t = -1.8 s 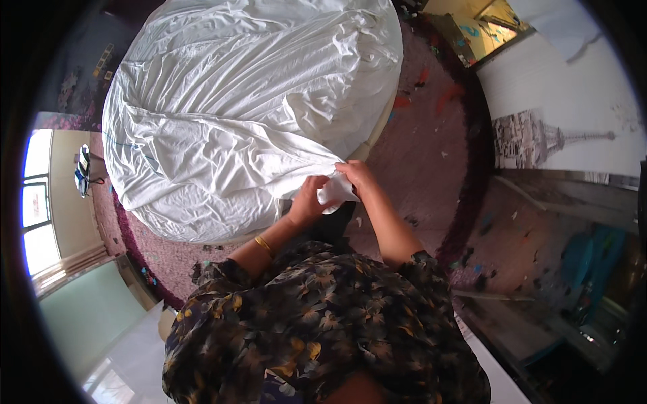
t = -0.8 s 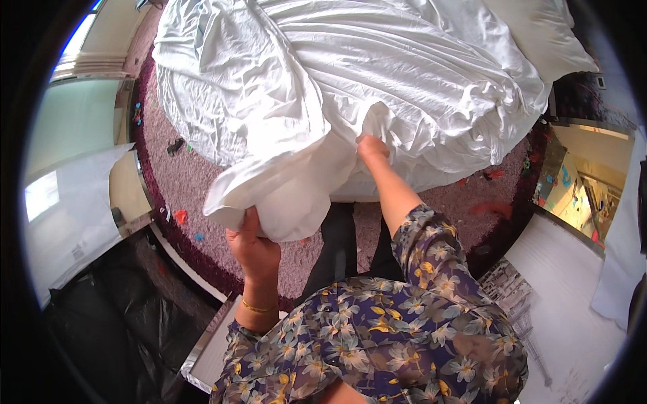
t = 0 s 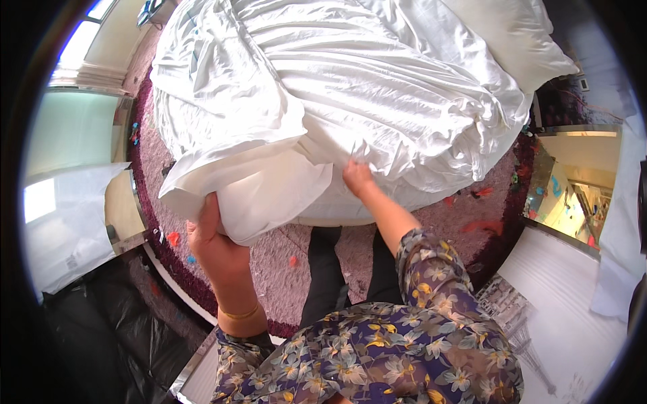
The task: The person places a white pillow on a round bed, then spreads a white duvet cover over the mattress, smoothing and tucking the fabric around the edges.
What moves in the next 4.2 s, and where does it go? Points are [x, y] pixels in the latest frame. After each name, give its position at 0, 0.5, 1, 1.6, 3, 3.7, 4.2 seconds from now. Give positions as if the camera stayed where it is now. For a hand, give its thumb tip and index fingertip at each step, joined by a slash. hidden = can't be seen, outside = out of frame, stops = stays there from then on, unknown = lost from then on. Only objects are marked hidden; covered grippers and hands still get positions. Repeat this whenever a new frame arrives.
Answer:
white duvet cover with blue stripe: [308, 101] [330, 109] [348, 106] [362, 105] [347, 83] [394, 66] [473, 68]
left hand: [205, 200]/[206, 176] [208, 171]/[218, 132] [376, 227]/[376, 222] [398, 222]/[398, 218] [451, 248]/[451, 241] [481, 218]/[484, 211] [521, 204]/[518, 198]
right hand: [350, 174]/[349, 170] [265, 272]/[263, 267] [398, 151]/[406, 161] [367, 238]/[366, 240] [434, 178]/[432, 179] [469, 155]/[468, 155] [504, 132]/[500, 131]

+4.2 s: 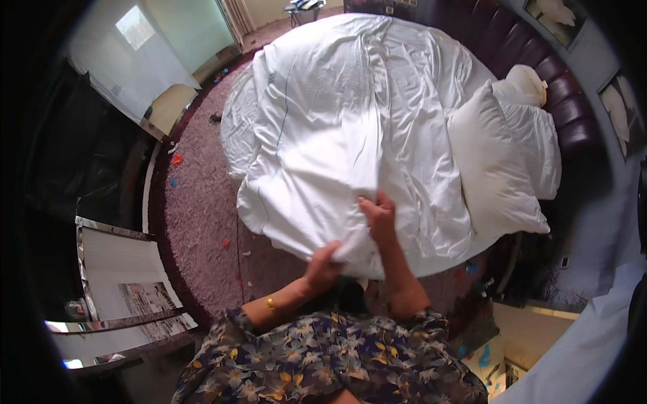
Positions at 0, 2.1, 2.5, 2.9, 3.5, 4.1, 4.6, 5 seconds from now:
white duvet cover with blue stripe: [349, 141] [402, 162] [387, 181] [384, 195] [364, 191] [361, 172] [370, 169] [373, 155]
left hand: [347, 259]/[347, 251] [406, 273]/[408, 266] [389, 272]/[389, 268] [394, 294]/[399, 286] [393, 301]/[389, 295] [399, 307]/[398, 303] stops
right hand: [362, 199]/[359, 196] [427, 294]/[423, 294] [413, 289]/[410, 290] [403, 296]/[395, 293] [390, 296]/[388, 298] [384, 220]/[386, 219] [384, 201]/[388, 197] [385, 214]/[386, 211]

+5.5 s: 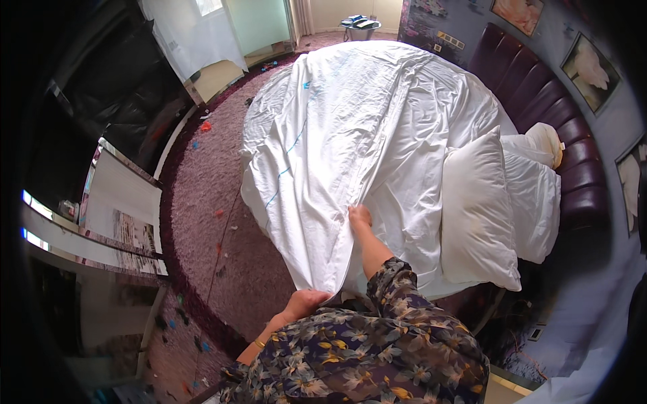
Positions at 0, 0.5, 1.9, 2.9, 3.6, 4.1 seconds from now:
white duvet cover with blue stripe: [344, 157] [353, 167] [330, 177] [323, 177] [332, 180] [328, 167]
left hand: [324, 302]/[330, 296] [343, 313]/[351, 302] [306, 231]/[308, 233] [306, 226]/[310, 224] [291, 257]/[291, 261] [279, 219]/[279, 220]
right hand: [352, 206]/[355, 210] [391, 229]/[394, 234] [378, 280]/[374, 271] [416, 282]/[415, 275] [407, 298]/[408, 295] [418, 294]/[417, 286]

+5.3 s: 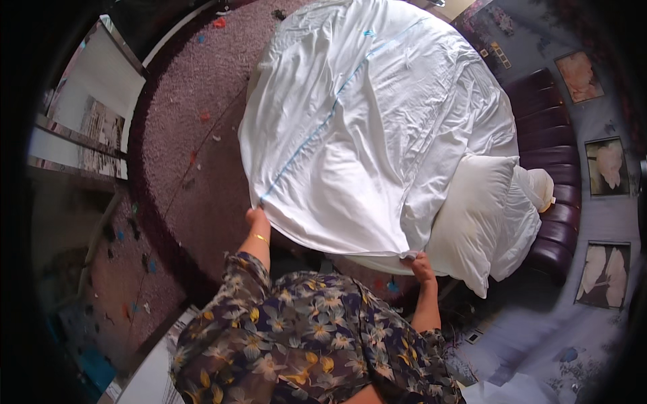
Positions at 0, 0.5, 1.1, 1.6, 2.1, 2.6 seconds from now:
white duvet cover with blue stripe: [369, 131] [365, 113] [342, 110] [330, 94] [323, 86] [309, 77]
left hand: [260, 202]/[257, 202] [314, 177]/[311, 176] [299, 167]/[300, 165] [253, 136]/[257, 132] [230, 122]/[227, 117] [253, 140]/[256, 124]
right hand: [401, 260]/[401, 255] [339, 205]/[342, 185] [315, 198]/[323, 198] [320, 210]/[323, 208] [286, 170]/[289, 166] [248, 123]/[261, 122]

